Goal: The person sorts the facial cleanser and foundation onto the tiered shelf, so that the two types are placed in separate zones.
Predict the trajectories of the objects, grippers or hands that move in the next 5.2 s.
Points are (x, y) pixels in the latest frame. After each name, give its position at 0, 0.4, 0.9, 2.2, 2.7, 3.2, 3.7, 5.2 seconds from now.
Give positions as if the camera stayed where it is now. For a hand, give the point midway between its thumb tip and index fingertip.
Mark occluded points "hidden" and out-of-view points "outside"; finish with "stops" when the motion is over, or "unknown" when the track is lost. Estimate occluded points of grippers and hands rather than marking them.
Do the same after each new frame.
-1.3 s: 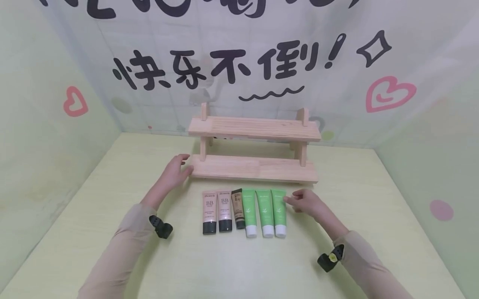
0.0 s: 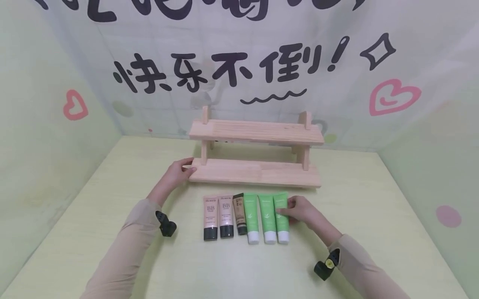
green facial cleanser tube with white cap: (282, 218) (283, 211) (274, 205) (263, 204) (258, 203) (254, 202) (249, 200) (237, 198)
right hand: (282, 210) (282, 203) (273, 196) (262, 196) (258, 195) (253, 192) (249, 191) (236, 188)

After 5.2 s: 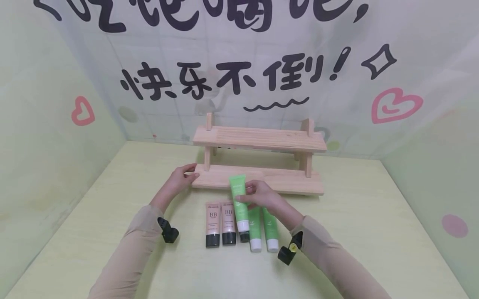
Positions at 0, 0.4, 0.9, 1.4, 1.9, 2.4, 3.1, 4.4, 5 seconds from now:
green facial cleanser tube with white cap: (240, 203) (235, 201) (233, 200) (231, 199) (227, 196) (224, 193) (223, 189) (219, 177) (219, 169)
right hand: (239, 193) (234, 192) (232, 190) (229, 189) (226, 187) (223, 184) (222, 181) (218, 167) (217, 160)

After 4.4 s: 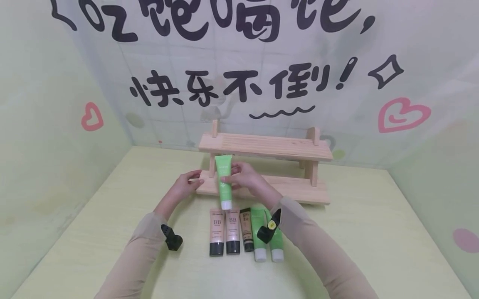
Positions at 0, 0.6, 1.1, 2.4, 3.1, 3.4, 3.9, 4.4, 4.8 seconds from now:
green facial cleanser tube with white cap: (225, 183) (224, 175) (225, 166) (228, 134) (229, 121) (229, 119) (225, 120) stops
right hand: (224, 173) (223, 166) (225, 157) (231, 125) (232, 113) (232, 112) (227, 113) (227, 116) (227, 118)

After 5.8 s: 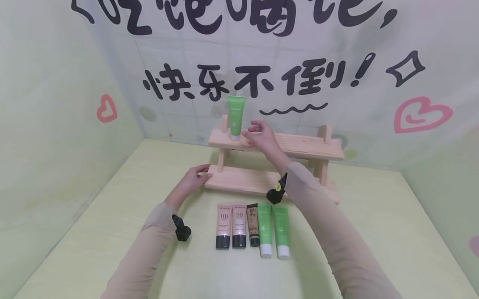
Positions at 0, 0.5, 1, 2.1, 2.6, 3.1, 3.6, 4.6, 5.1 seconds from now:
right hand: (248, 126) (247, 136) (249, 147) (259, 165) (265, 177) (273, 192) (279, 198) (284, 213) (282, 215)

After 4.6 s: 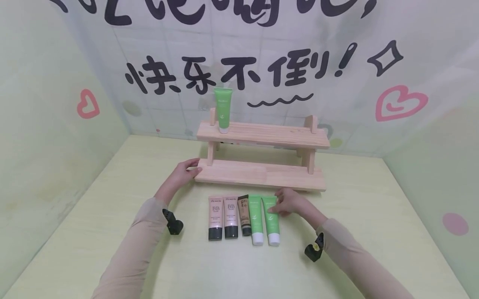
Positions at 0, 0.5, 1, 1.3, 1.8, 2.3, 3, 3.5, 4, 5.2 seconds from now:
green facial cleanser tube with white cap: (272, 220) (271, 221) (272, 220) (274, 218) (275, 211) (276, 204) (271, 190) (267, 182) (266, 175) (265, 157)
right hand: (274, 204) (272, 206) (269, 210) (271, 207) (274, 201) (274, 194) (270, 177) (267, 170) (265, 164) (265, 148)

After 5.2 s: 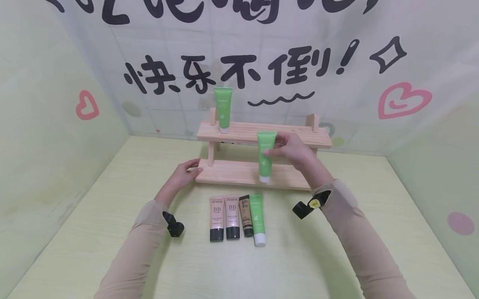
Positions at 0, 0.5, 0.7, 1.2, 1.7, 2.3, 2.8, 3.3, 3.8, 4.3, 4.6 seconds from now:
green facial cleanser tube with white cap: (266, 157) (268, 146) (268, 141) (269, 130) (268, 118) (267, 115) stops
right hand: (265, 147) (268, 136) (268, 132) (269, 122) (270, 109) (268, 105) (267, 105) (268, 106) (271, 107) (276, 113) (277, 117)

